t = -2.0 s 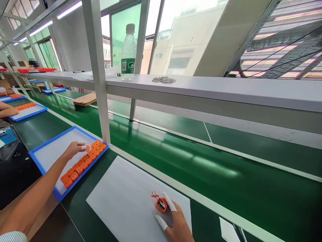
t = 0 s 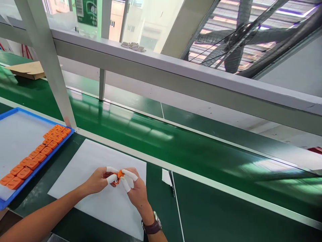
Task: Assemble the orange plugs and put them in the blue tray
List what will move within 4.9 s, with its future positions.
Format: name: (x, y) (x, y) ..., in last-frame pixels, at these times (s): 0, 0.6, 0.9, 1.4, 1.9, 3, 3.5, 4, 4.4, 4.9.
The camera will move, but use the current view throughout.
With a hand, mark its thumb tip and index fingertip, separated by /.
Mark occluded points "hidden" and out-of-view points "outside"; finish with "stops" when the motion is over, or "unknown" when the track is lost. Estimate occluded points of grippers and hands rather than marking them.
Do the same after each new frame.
orange plug: (119, 176) (116, 172) (115, 174) (117, 175) (117, 175) (83, 149) (37, 142) (31, 146) (41, 143) (41, 143)
left hand: (118, 176)/(122, 176) (116, 174)/(121, 169) (115, 176)/(121, 168) (116, 179)/(123, 172) (115, 178)/(122, 172) (79, 150)/(80, 141) (39, 141)/(39, 141) (42, 139)/(41, 141) (69, 146)/(73, 140) (112, 173)/(115, 170)
right hand: (123, 179)/(120, 172) (121, 179)/(119, 170) (119, 179)/(118, 168) (119, 178)/(119, 166) (117, 178)/(118, 166) (122, 179)/(122, 174) (118, 181)/(122, 181) (118, 180)/(120, 174) (119, 180)/(120, 173) (122, 180)/(122, 170)

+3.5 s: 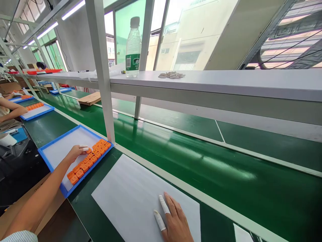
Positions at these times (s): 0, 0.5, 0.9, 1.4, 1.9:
left hand: (91, 149)/(90, 150) (93, 149)/(91, 150) (112, 158)/(114, 154) (148, 200)/(152, 197) (163, 195)/(166, 200)
right hand: (156, 214)/(161, 216) (156, 213)/(159, 205) (157, 212)/(158, 204) (162, 215)/(161, 200) (171, 201)/(166, 189)

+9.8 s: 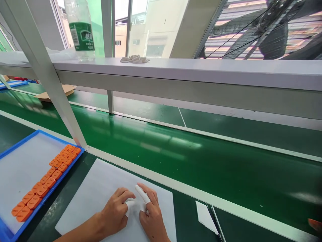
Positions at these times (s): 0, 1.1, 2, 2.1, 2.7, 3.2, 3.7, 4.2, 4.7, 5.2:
orange plug: (316, 225) (316, 225) (187, 206) (159, 235) (122, 216) (125, 214) (127, 211) (128, 215) (131, 211) (132, 210)
left hand: (122, 210)/(134, 210) (120, 201)/(125, 205) (126, 202)/(133, 198) (130, 205)/(137, 198) (125, 209)/(132, 192) (130, 210)/(131, 202) (128, 208)/(134, 200) (129, 213)/(137, 201) (129, 213)/(137, 201) (129, 208)/(135, 200)
right hand: (147, 207)/(137, 187) (151, 200)/(147, 185) (188, 206)/(184, 183) (163, 222)/(152, 197) (135, 217)/(132, 201) (135, 218)/(132, 208) (137, 216)/(133, 205) (134, 215)/(133, 200) (132, 214)/(131, 199) (144, 210)/(139, 195)

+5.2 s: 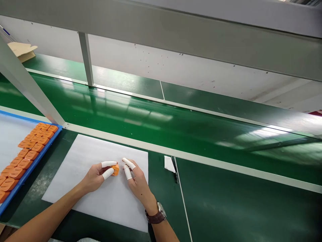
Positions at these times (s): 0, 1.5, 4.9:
orange plug: (115, 170) outside hidden
left hand: (113, 169)/(118, 163) (7, 164)/(21, 151) unknown
right hand: (126, 168)/(122, 159) (121, 173)/(119, 169) unknown

